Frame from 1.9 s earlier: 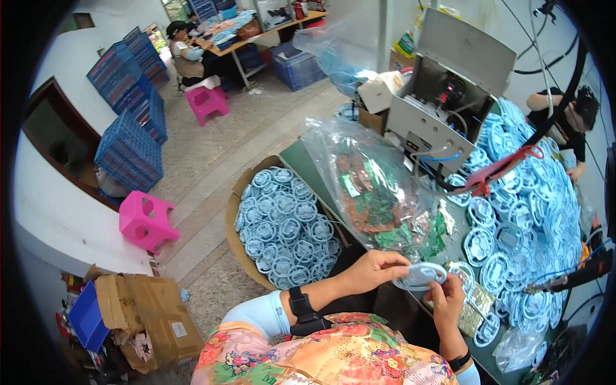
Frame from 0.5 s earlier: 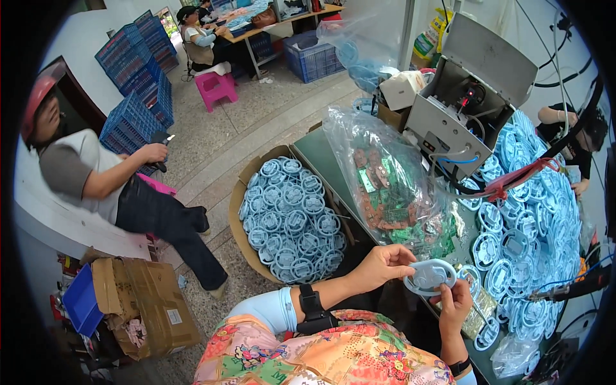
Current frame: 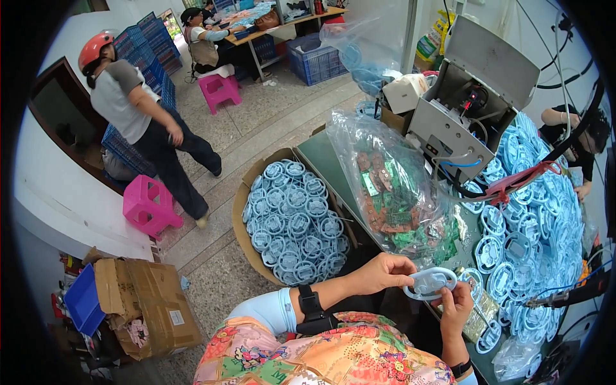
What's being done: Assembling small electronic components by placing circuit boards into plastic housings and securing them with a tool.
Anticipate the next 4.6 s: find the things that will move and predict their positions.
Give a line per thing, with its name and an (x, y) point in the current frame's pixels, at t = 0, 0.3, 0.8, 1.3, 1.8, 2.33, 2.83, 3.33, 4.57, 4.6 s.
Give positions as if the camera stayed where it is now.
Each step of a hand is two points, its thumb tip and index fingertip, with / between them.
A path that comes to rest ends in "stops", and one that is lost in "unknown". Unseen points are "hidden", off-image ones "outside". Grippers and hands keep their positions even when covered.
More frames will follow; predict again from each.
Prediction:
left hand: (410, 282)/(415, 277) (412, 281)/(415, 278) (414, 274)/(419, 268) (412, 285)/(414, 281) (408, 278)/(413, 268) (407, 283)/(415, 272) (410, 294)/(416, 285) (411, 290)/(416, 284) (412, 273)/(415, 270) (414, 275)/(416, 272)
right hand: (443, 288)/(446, 284) (443, 289)/(447, 283) (448, 284)/(453, 278) (446, 286)/(452, 278) (447, 285)/(453, 276) (449, 285)/(452, 277) (447, 286)/(449, 279) (446, 287)/(450, 280) (415, 302)/(458, 261) (412, 303)/(456, 260)

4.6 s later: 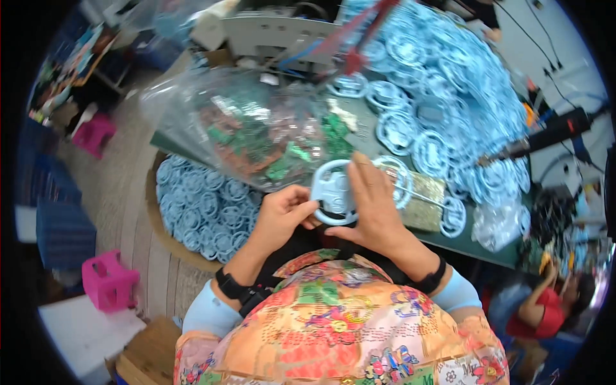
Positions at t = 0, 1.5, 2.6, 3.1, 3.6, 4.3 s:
light blue steering-wheel front cover: (336, 192) (412, 188) (409, 193) (418, 199) (420, 206) (427, 226)
light blue housing with antenna stick: (396, 181) (386, 189) (384, 199) (384, 197) (379, 205) (384, 209)
left hand: (314, 202)/(318, 197) (380, 188)/(375, 163) (376, 197)/(383, 175) (370, 193)/(372, 171) (359, 201)/(363, 179) (380, 190)/(365, 176)
right hand: (335, 229)/(352, 163) (396, 217)/(429, 165) (401, 222)/(418, 165) (407, 225)/(430, 172) (406, 232)/(435, 180) (410, 249)/(443, 200)

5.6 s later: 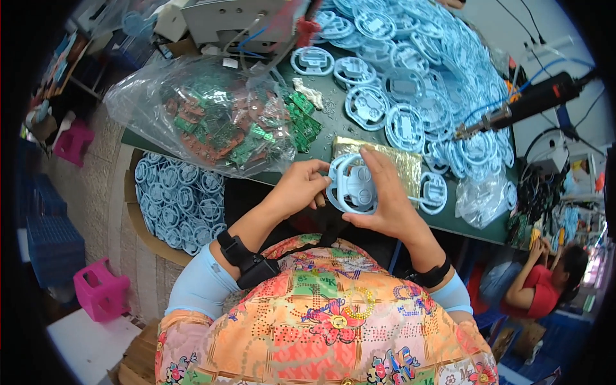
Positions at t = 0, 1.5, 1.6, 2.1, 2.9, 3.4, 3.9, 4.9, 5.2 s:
light blue steering-wheel front cover: (356, 184) (357, 181) (353, 180) (353, 158) (350, 166) (344, 162) (348, 165) (371, 159) (374, 154)
light blue housing with antenna stick: (335, 181) hidden hidden (352, 163) (354, 160) (350, 156) (355, 162) hidden hidden
left hand: (330, 179)/(333, 172) (348, 176)/(347, 173) (347, 175)/(345, 173) (331, 166)/(331, 155) (348, 173)/(354, 150) (348, 166)/(347, 150) (350, 167)/(349, 146) (357, 156)/(360, 145) (351, 158)/(351, 151)
right hand: (351, 214)/(363, 151) (346, 207)/(363, 153) (341, 205)/(361, 151) (371, 180)/(380, 177) (359, 182)/(373, 176) (352, 182)/(367, 179) (347, 189)/(364, 186) (396, 159)/(388, 159) (400, 155)/(390, 158)

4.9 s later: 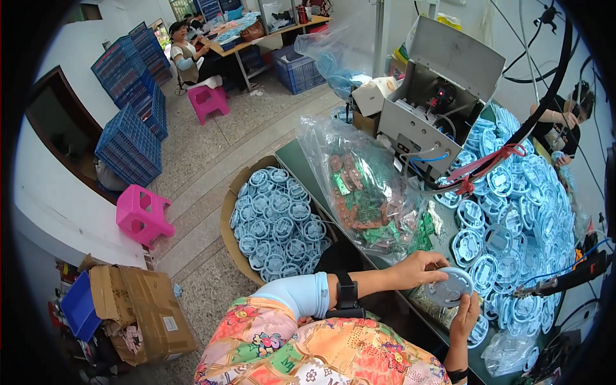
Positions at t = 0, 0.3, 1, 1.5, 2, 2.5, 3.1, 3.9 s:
black electric screwdriver: (570, 278) (570, 278) (570, 278) (581, 261) (557, 258) (566, 271) (547, 253) (533, 247)
left hand: (443, 280)/(449, 273) (439, 280)/(441, 275) (424, 304)/(430, 300) (417, 297)/(437, 278) (425, 301)/(444, 278) (429, 274)/(434, 264) (418, 308)/(446, 276) (416, 310)/(445, 277)
right hand: (465, 295)/(459, 292) (469, 293)/(461, 292) (569, 300)/(580, 291) (578, 253)/(582, 245) (555, 245)/(560, 231) (578, 255)/(585, 236) (544, 239)/(550, 229) (530, 232)/(539, 216)

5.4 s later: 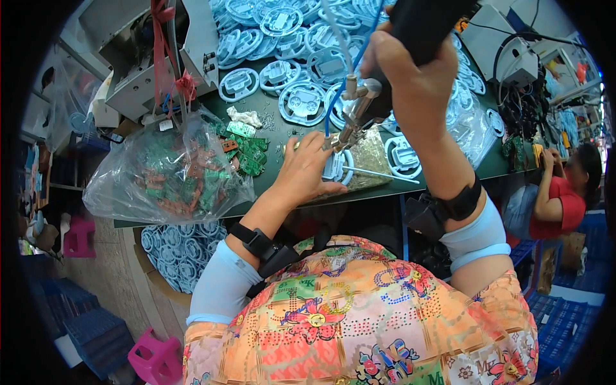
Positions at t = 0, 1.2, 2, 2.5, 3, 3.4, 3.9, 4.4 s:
light blue housing with antenna stick: (336, 167) (317, 166) (329, 174) (325, 171) (317, 159) (316, 160) (315, 165) (295, 174)
black electric screwdriver: (399, 53) (391, 85) (399, 79) (410, 80) (406, 82) (401, 77) (433, 63) (461, 16)
left hand: (340, 190)/(336, 145) (333, 196)/(309, 142) (330, 193)/(332, 149) (324, 192)/(327, 148) (331, 189)/(343, 172) (330, 190)/(341, 171) (314, 185)/(306, 143) (286, 196)/(279, 168)
right hand: (368, 32)/(380, 24) (338, 86)/(341, 48) (372, 48)/(381, 39) (402, 34)/(412, 28) (401, 34)/(415, 23) (379, 54)/(399, 34) (441, 24)/(456, 15) (375, 145)/(378, 140)

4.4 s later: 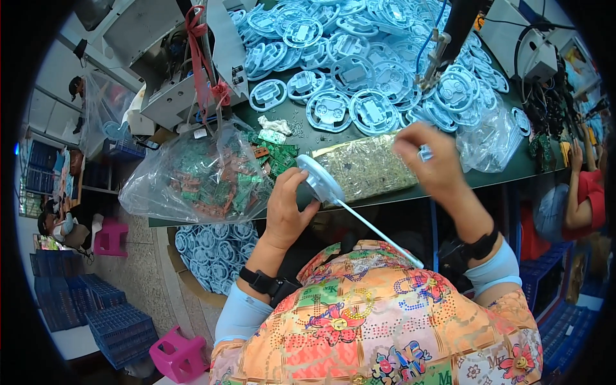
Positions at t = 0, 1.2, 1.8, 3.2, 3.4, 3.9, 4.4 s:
light blue steering-wheel front cover: (319, 182) (279, 177) (271, 187) hidden hidden hidden hidden
light blue housing with antenna stick: (322, 178) (281, 171) (272, 182) hidden hidden hidden hidden
light blue steering-wheel housing: (352, 74) (352, 74) (352, 74) (303, 66) (319, 101) (360, 162) (367, 157)
left hand: (314, 199)/(306, 172) (267, 185)/(289, 181) (269, 194)/(277, 185) (245, 237)/(248, 233) (289, 208)/(291, 197) (281, 167)/(282, 155) (319, 175)/(319, 168)
right hand: (394, 147)/(398, 142) (305, 197)/(310, 174) (295, 212)/(305, 191) (309, 56)/(316, 54) (335, 87)/(339, 96) (384, 161)/(385, 143) (376, 174)/(379, 153)

